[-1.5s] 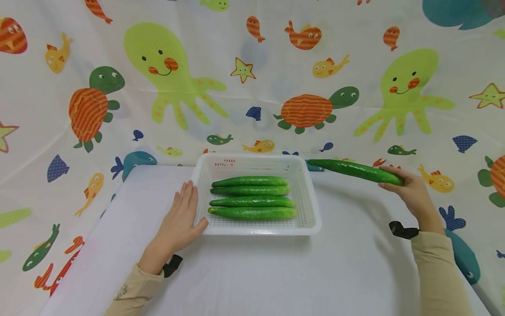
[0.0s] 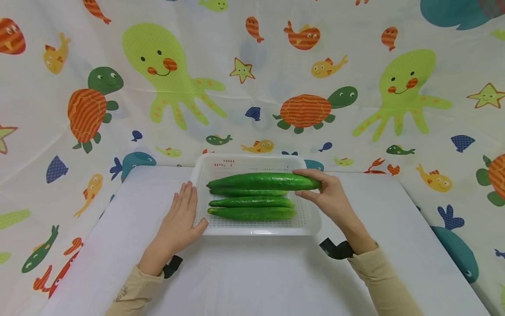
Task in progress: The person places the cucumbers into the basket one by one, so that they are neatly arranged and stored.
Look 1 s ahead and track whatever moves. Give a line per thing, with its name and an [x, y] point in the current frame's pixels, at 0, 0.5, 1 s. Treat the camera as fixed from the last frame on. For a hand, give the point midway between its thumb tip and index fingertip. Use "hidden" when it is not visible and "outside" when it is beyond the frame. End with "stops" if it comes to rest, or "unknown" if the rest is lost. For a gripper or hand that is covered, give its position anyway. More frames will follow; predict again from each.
long green cucumber: [264, 182] [256, 210] [255, 217]
right hand: [292, 183] [276, 210] [272, 215]

